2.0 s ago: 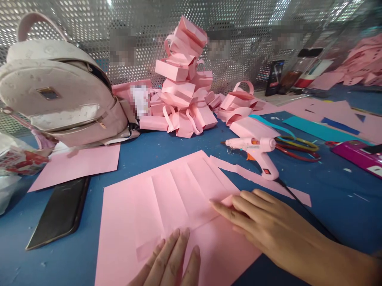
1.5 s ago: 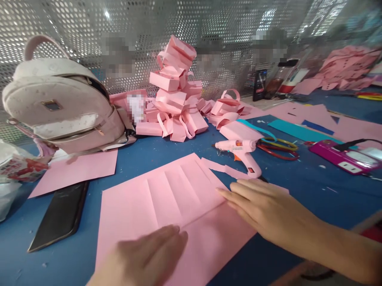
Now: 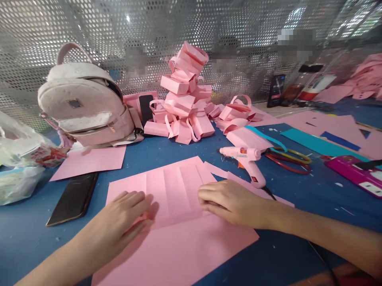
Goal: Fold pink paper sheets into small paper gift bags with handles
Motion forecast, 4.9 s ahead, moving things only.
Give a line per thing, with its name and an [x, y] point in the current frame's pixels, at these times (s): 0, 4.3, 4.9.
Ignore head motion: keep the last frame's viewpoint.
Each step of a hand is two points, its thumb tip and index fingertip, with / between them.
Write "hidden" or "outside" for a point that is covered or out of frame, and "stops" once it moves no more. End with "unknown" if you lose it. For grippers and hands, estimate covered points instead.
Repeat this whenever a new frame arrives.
right hand: [203, 203]/[212, 212] [226, 208]/[223, 218] [189, 204]/[194, 210]

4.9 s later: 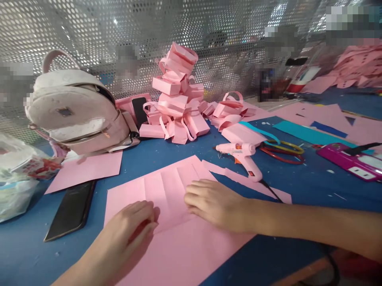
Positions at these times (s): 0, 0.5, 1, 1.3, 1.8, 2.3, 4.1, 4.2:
creased pink paper sheet: [166, 195] [162, 192] [162, 189] [162, 190] [164, 194] [160, 202] [157, 210] [154, 204]
left hand: [153, 218]/[153, 232] [152, 221]/[150, 238] [153, 221]/[170, 211] [155, 224]/[184, 211] [141, 258]/[158, 229] unknown
right hand: [189, 204]/[195, 210] [188, 194]/[192, 196] [192, 206]/[186, 208] [205, 214]/[189, 201] [219, 201]/[206, 190] [206, 202]/[203, 195] [217, 204]/[212, 201] [212, 205]/[207, 202]

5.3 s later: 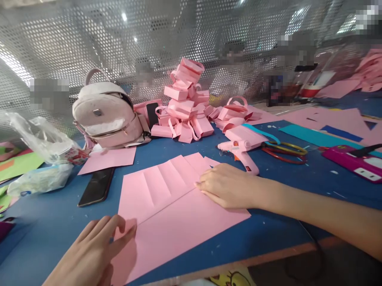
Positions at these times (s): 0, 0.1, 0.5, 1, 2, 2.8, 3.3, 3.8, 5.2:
creased pink paper sheet: [164, 186] [164, 186] [165, 183] [157, 192] [180, 184] [161, 189] [193, 189] [191, 204] [169, 186]
left hand: [106, 257]/[139, 230] [109, 253]/[139, 228] [139, 216]/[152, 209] [121, 166]/[127, 175] [153, 203]/[161, 188] [121, 163]/[129, 156] [169, 216]/[174, 206] [189, 259]/[203, 242] [174, 212]/[188, 203]

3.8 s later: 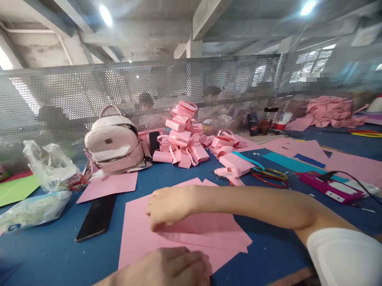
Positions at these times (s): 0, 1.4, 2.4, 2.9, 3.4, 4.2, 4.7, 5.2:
creased pink paper sheet: [197, 229] [173, 212] [173, 210] [173, 210] [172, 209] [171, 209] [172, 208] [173, 206]
left hand: [202, 283]/[212, 267] [180, 239]/[193, 230] [181, 238]/[194, 229] [183, 232]/[196, 228] [183, 230]/[196, 228] [183, 239]/[196, 229] [183, 245]/[196, 230] [184, 228]/[197, 229]
right hand: [162, 221]/[162, 230] [206, 230]/[206, 226] [188, 220]/[195, 219] [187, 220]/[193, 217] [188, 214]/[191, 215] [194, 206]/[194, 215] [194, 209]/[194, 214] [209, 201]/[202, 209]

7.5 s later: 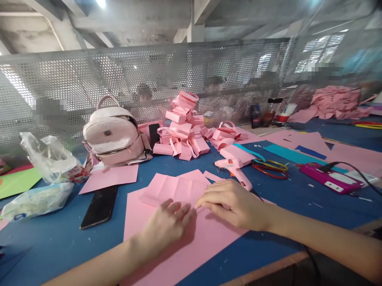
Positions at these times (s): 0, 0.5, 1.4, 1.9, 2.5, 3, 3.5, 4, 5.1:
creased pink paper sheet: [174, 195] [196, 229] [191, 218] [190, 208] [189, 209] [192, 212] [192, 213] [191, 216] [190, 226]
left hand: [185, 217]/[194, 210] [163, 217]/[175, 233] [171, 214]/[185, 198] [173, 207]/[184, 196] [173, 208]/[184, 196] [173, 212]/[191, 198] [186, 223]/[194, 197] [187, 222]/[194, 197] [182, 192]/[183, 190]
right hand: [205, 202]/[199, 211] [195, 186]/[192, 178] [189, 187]/[187, 192] [190, 188]/[187, 194] [191, 191]/[185, 194] [193, 193]/[184, 196] [193, 195]/[185, 197] [188, 193]/[183, 195] [189, 199]/[191, 190]

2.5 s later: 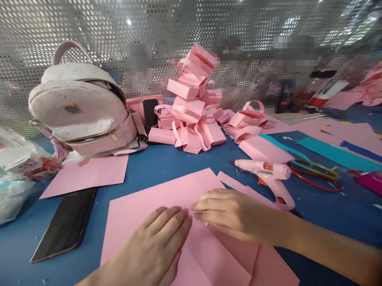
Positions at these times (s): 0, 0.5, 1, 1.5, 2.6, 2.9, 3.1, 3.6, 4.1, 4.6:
creased pink paper sheet: [204, 254] [208, 260] [210, 263] [207, 268] [203, 281] outside outside [214, 266] [212, 246] [212, 251]
left hand: [176, 246]/[194, 221] [176, 250]/[205, 229] [198, 275]/[212, 229] [201, 277]/[211, 230] [191, 217]/[193, 214] [200, 225]/[188, 232] [199, 225]/[185, 235] [199, 218]/[188, 231] [189, 209]/[182, 222] [198, 220]/[186, 233]
right hand: [208, 219]/[194, 220] [210, 222]/[194, 222] [212, 229]/[195, 227] [202, 221]/[191, 218] [202, 229]/[204, 212] [198, 224]/[209, 228] [196, 227]/[210, 234] [199, 217]/[212, 222] [202, 207]/[216, 212] [198, 219]/[209, 228]

